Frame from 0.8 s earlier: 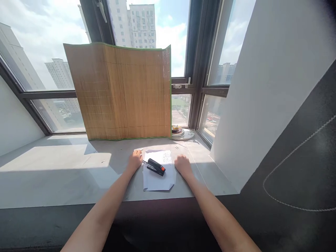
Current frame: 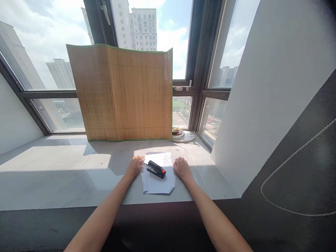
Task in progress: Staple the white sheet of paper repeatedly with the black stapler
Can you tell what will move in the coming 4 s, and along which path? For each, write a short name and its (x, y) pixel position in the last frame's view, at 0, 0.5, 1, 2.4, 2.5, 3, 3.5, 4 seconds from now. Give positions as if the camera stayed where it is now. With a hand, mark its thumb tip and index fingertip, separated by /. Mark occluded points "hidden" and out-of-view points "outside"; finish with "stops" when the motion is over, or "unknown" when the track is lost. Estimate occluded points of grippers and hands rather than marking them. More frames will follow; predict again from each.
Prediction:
black stapler: (156, 169) (155, 169) (155, 168) (157, 172) (155, 177) (158, 170) (180, 167) (173, 161)
left hand: (142, 160)/(145, 161) (138, 166)/(142, 166) (143, 168)/(146, 168) (150, 176)/(148, 167) (151, 180)/(149, 169) (150, 171)/(149, 167) (153, 178)/(154, 174) (167, 179)/(173, 170)
right hand: (176, 162)/(175, 165) (157, 174)/(154, 166) (158, 173)/(155, 166) (157, 175)/(156, 170) (155, 179)/(152, 173) (158, 171)/(156, 166) (183, 168)/(179, 163) (179, 165)/(173, 159)

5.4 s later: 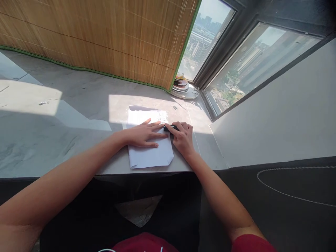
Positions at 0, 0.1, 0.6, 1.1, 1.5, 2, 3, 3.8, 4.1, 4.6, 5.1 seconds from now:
black stapler: (170, 128) (173, 128) (181, 123) (155, 129) (155, 133) stops
white sheet of paper: (150, 139) (150, 139) (155, 143) (155, 143) (155, 143) (162, 138) (148, 140) (153, 139) stops
left hand: (158, 146)/(168, 139) (158, 146)/(168, 138) (158, 125)/(162, 119) (104, 82)/(106, 106) (109, 85)/(106, 106) (110, 93)/(102, 110) (73, 117)/(72, 112) (73, 117)/(71, 112) (74, 118)/(72, 112) (133, 133)/(136, 124) (133, 133)/(135, 126)
right hand: (174, 131)/(163, 124) (176, 129)/(167, 122) (186, 126)/(181, 113) (160, 134)/(153, 119) (188, 119)/(182, 115) (159, 114)/(160, 105) (149, 116)/(149, 105) (155, 118)/(156, 108) (155, 118)/(155, 109) (155, 116)/(150, 111) (152, 122)/(152, 123)

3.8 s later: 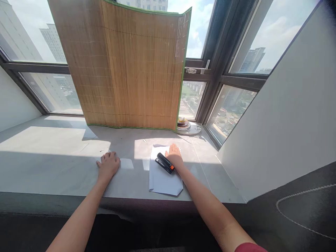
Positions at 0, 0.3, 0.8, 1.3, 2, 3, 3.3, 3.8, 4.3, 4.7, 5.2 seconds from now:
black stapler: (165, 163) (165, 163) (165, 163) (163, 165) (162, 168) (162, 165) (162, 164) (161, 163) (143, 171) (147, 164) (163, 165)
left hand: (116, 157)/(114, 154) (116, 158)/(115, 154) (150, 166)/(152, 159) (150, 166)/(151, 161) (148, 167)/(150, 161) (136, 153)/(141, 154) (136, 154)/(141, 155) (126, 159)/(135, 152) (124, 160)/(133, 151) (126, 159)/(133, 151) (131, 159)/(134, 153)
right hand: (167, 153)/(167, 145) (166, 153)/(166, 146) (166, 151)/(163, 148) (163, 156)/(163, 157) (169, 165)/(167, 162) (176, 164)/(178, 177) (176, 164)/(176, 177) (163, 167)/(161, 164) (145, 177)/(136, 174) (151, 171)/(142, 167) (158, 168)/(162, 159)

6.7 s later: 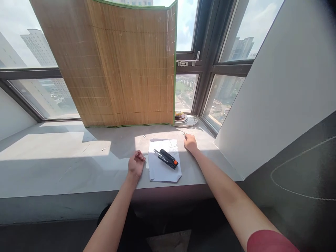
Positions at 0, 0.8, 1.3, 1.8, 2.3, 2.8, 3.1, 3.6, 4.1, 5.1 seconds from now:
black stapler: (168, 159) (168, 159) (168, 159) (168, 158) (168, 155) (168, 155) (168, 154) (174, 150) (166, 159) (179, 146)
white sheet of paper: (164, 161) (164, 161) (164, 161) (164, 161) (164, 161) (164, 161) (164, 161) (164, 161) (164, 161) (156, 161)
left hand: (139, 152)/(138, 153) (145, 141)/(146, 141) (150, 144)/(151, 142) (150, 143)/(153, 143) (159, 151)/(159, 149) (159, 154)/(159, 152) (160, 154)/(159, 152) (160, 154)/(160, 152) (162, 158)/(159, 155) (154, 149)/(155, 150)
right hand: (186, 139)/(184, 134) (185, 143)/(184, 141) (186, 143)/(184, 142) (168, 163)/(166, 152) (169, 158)/(163, 149) (170, 156)/(164, 148) (170, 156)/(164, 149) (174, 149)/(171, 145) (167, 158)/(162, 154) (178, 146)/(175, 142)

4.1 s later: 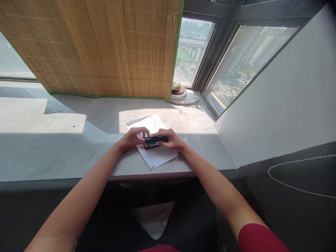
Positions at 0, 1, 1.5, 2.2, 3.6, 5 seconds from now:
black stapler: (155, 141) (169, 129) (163, 129) (156, 129) (165, 124) (90, 150)
white sheet of paper: (153, 142) (144, 143) (146, 146) (148, 145) (146, 144) (177, 145)
left hand: (150, 142)/(148, 137) (142, 130)/(143, 130) (153, 143)/(159, 138) (155, 144)/(161, 137) (150, 134)/(154, 130) (129, 118)/(120, 128)
right hand: (156, 143)/(150, 137) (171, 128)/(167, 123) (167, 129)/(161, 125) (166, 129)/(157, 127) (178, 126)/(170, 115) (172, 120)/(173, 113)

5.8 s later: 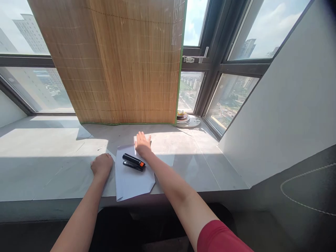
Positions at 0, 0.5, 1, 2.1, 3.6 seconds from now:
black stapler: (134, 162) (134, 162) (134, 162) (177, 167) (151, 175)
white sheet of paper: (133, 172) (144, 171) (166, 167) stops
left hand: (107, 155)/(107, 160) (108, 155)/(108, 160) (142, 153)/(145, 151) (148, 158)/(154, 154) (134, 151)/(138, 148)
right hand: (136, 143)/(135, 136) (140, 154)/(142, 158) (161, 151)/(163, 154) (172, 157)/(170, 153) (164, 161)/(163, 156)

